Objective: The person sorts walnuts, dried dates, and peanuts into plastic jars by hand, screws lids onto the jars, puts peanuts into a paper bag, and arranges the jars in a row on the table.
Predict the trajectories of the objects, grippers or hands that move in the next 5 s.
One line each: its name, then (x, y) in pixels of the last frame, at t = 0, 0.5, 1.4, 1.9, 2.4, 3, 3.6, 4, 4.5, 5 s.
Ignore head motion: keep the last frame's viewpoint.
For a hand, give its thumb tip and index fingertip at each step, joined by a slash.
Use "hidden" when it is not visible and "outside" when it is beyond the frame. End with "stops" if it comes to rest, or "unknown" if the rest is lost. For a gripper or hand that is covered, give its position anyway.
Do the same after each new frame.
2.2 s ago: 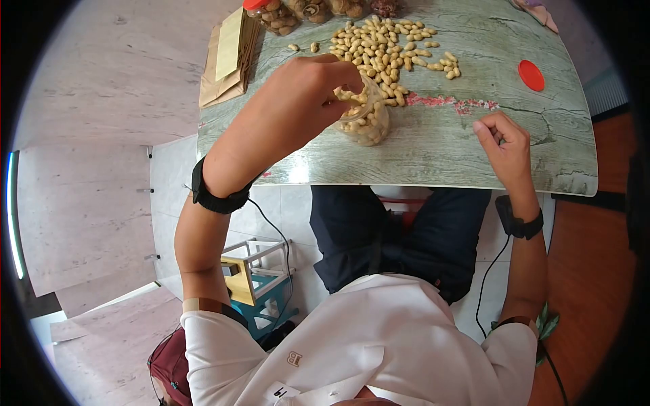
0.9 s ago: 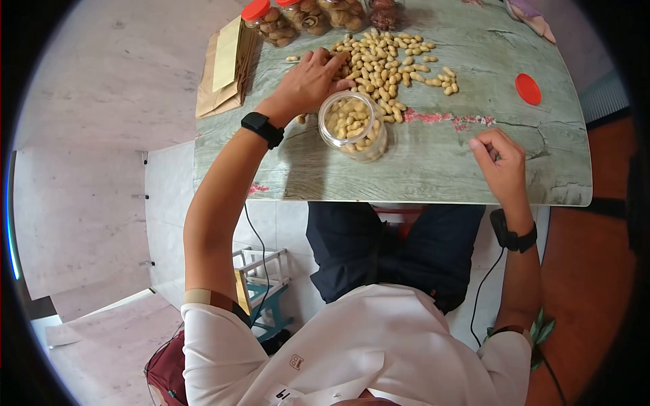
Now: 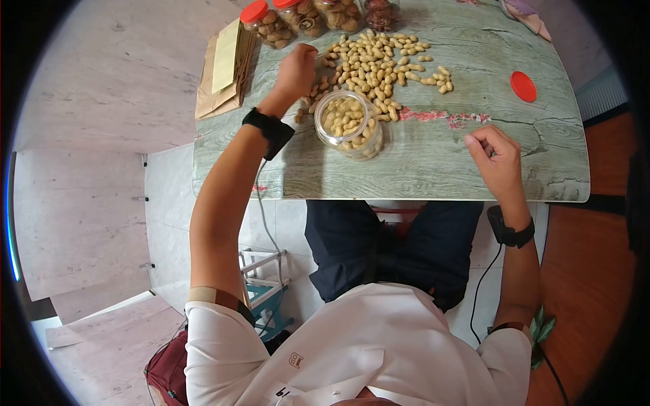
handful of peanuts: (308, 59) (293, 57) (348, 97) hidden hidden hidden hidden hidden hidden hidden
handful of peanuts: hidden hidden hidden hidden (313, 97) (316, 94) (319, 90) (286, 77) (277, 70) (318, 75)
left hand: (314, 54)/(314, 49) (294, 41)/(300, 46) (380, 92)/(361, 92) (383, 119)/(369, 103) (297, 102)/(259, 72) (348, 113)/(331, 67) (332, 93)/(327, 82) (283, 61)/(295, 62) (266, 38)/(273, 56) (301, 31)/(313, 58)

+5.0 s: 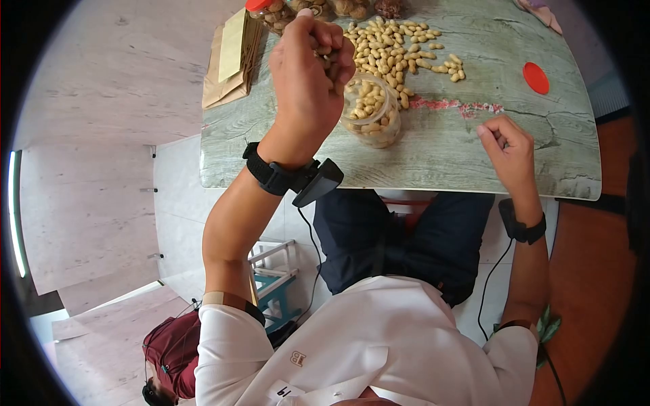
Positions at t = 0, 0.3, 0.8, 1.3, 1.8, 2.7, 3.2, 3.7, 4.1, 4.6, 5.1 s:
clear plastic peanut jar: (372, 113) (372, 113) (372, 113) (372, 113) (358, 117) (349, 115) (348, 112) (342, 115) (339, 113) (335, 119) (336, 119)
handful of peanuts: (325, 58) (345, 71) (367, 90) hidden hidden hidden hidden hidden hidden hidden hidden
handful of peanuts: hidden hidden hidden hidden hidden (394, 38) (386, 30) (390, 30) (346, 25) (306, 77) (309, 77)
left hand: (307, 14)/(319, 41) (319, 18)/(337, 51) (364, 38)/(371, 80) (401, 127)/(391, 93) (398, 137)/(365, 68) (379, 146)/(323, 84) (378, 144)/(328, 85) (374, 145)/(334, 90) stops

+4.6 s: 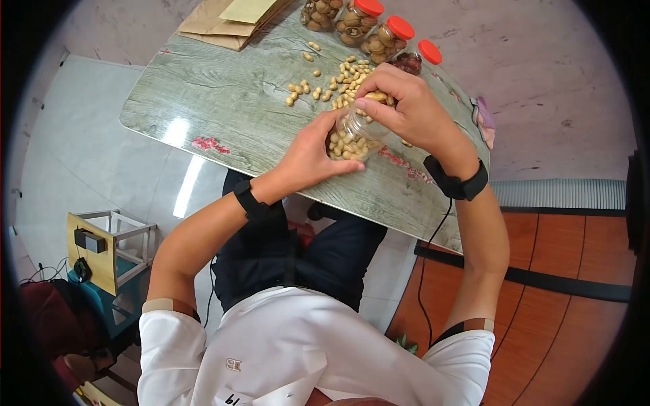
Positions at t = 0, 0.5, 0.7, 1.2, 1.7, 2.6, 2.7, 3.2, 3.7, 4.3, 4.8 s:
clear plastic peanut jar: (354, 137) (354, 138) (356, 137) (357, 135) (361, 153) (363, 153) (364, 153) (364, 151) (365, 149) (361, 147) (361, 140)
handful of peanuts: hidden hidden hidden hidden hidden (369, 95) (368, 95) (362, 97) (363, 94) (395, 79) (380, 106)
left hand: (360, 168)/(350, 111) (361, 170)/(351, 113) (361, 171)/(351, 114) (359, 171)/(352, 113) (356, 180)/(357, 126) (356, 182)/(360, 127) (357, 182)/(360, 127) (358, 181)/(359, 128) (358, 181)/(360, 126) (361, 178)/(356, 121) (364, 176)/(351, 119)
right hand: (360, 105)/(364, 98) (369, 96)/(367, 92) (369, 97)/(368, 90) (388, 99)/(383, 82) (402, 129)/(426, 113) (352, 104)/(358, 86) (352, 104)/(358, 90) (352, 103)/(358, 94) (355, 98)/(363, 91) (383, 74)/(383, 72) (376, 113)/(377, 110)

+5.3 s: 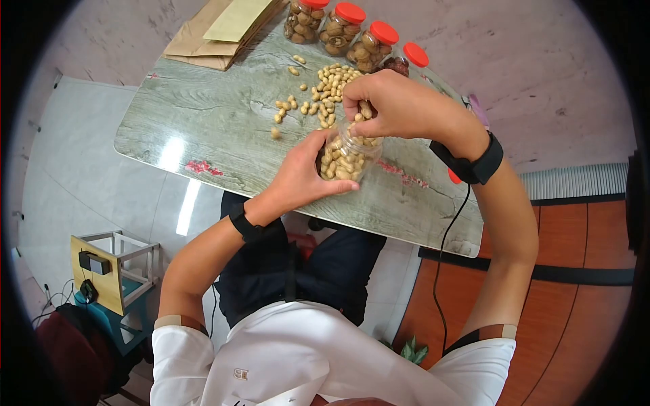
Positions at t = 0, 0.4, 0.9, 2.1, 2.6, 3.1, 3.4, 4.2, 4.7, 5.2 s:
handful of peanuts: (363, 112) (356, 97) (356, 127) hidden hidden hidden hidden hidden hidden hidden
handful of peanuts: hidden hidden hidden (359, 118) (355, 107) (360, 104) (381, 86) (378, 111) hidden hidden
right hand: (357, 127)/(361, 113) (338, 101)/(342, 94) (351, 81)/(342, 92) (361, 153)/(374, 111) (348, 113)/(352, 100) (356, 111)/(359, 106) (374, 87)/(377, 83) (360, 105)/(355, 100) (408, 91)/(389, 94) (394, 101)/(391, 96)

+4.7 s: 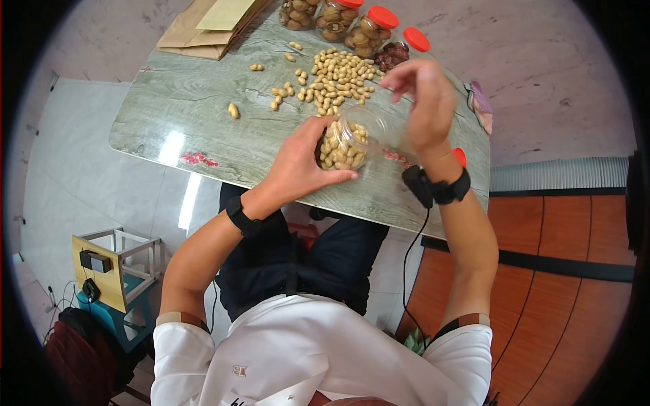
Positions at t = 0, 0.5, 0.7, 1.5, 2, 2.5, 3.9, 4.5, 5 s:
handful of peanuts: hidden hidden hidden (352, 81) (339, 80) (343, 77) (370, 103) (364, 87) (363, 93)
right hand: (409, 73)/(390, 77) (395, 87)/(391, 82) (386, 79)/(376, 72) (368, 68)/(361, 61) (326, 94)/(328, 63) (336, 80)/(337, 66) (375, 113)/(370, 103) (361, 95)/(368, 90) (347, 81)/(344, 72)

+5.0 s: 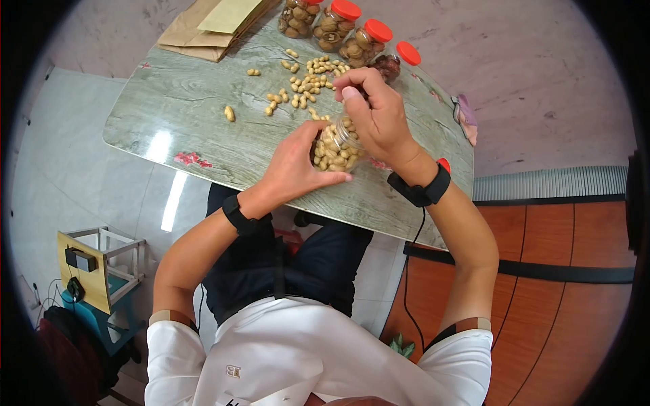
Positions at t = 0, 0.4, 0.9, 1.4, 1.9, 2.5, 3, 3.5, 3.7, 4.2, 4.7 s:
clear plastic peanut jar: (338, 146) (342, 144) (347, 159) (349, 158) (345, 158) (343, 159) (342, 159) (346, 161) (346, 159) (347, 161) hidden
red jar lid: (444, 165) (444, 165) (444, 165) (439, 162) (376, 147) (360, 152) stops
handful of peanuts: (357, 104) (355, 126) hidden hidden hidden hidden hidden hidden hidden hidden hidden
left hand: (346, 178)/(329, 125) (346, 178)/(329, 123) (341, 182)/(341, 132) (345, 188)/(339, 133) (345, 188)/(341, 133) (344, 187)/(340, 136) (344, 188)/(341, 137) (342, 187)/(340, 136) (344, 185)/(344, 131) (342, 187)/(344, 137) unknown
right hand: (344, 92)/(341, 83) (370, 97)/(354, 92) (438, 150)/(444, 129) (433, 172)/(437, 151) (378, 170)/(399, 151) (380, 172)/(353, 134) (377, 172)/(353, 132) (375, 177)/(354, 135) (372, 177)/(359, 127) (380, 177)/(352, 138) (364, 178)/(364, 126)

